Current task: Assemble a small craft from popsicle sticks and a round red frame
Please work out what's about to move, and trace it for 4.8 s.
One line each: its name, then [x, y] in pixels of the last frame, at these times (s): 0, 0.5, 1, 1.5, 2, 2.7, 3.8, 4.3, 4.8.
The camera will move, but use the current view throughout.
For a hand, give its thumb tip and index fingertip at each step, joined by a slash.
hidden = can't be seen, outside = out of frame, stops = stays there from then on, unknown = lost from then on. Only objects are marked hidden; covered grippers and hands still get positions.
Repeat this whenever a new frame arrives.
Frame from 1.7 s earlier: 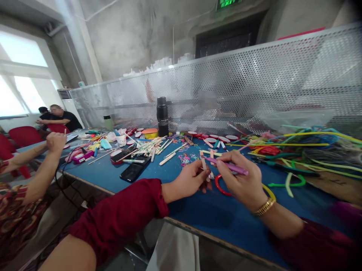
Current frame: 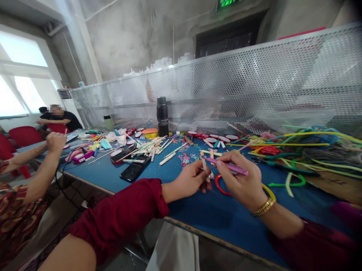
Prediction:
wooden popsicle stick: [205, 169] [205, 169] [206, 169] [205, 168] [205, 168] [205, 169] [204, 161] [204, 164] [205, 168]
left hand: [216, 168]/[210, 172] [216, 169]/[211, 173] [216, 169]/[211, 172] [216, 169]/[211, 172] [216, 169]/[210, 172] [216, 169]/[210, 174] [215, 162]/[210, 169] [214, 166]/[211, 173] [213, 169]/[218, 174]
right hand: [218, 161]/[218, 166] [216, 161]/[217, 165] [217, 161]/[217, 166] [218, 160]/[218, 165] [217, 161]/[217, 165] [216, 161]/[217, 166] [217, 158]/[215, 155] [213, 158]/[216, 159] unknown

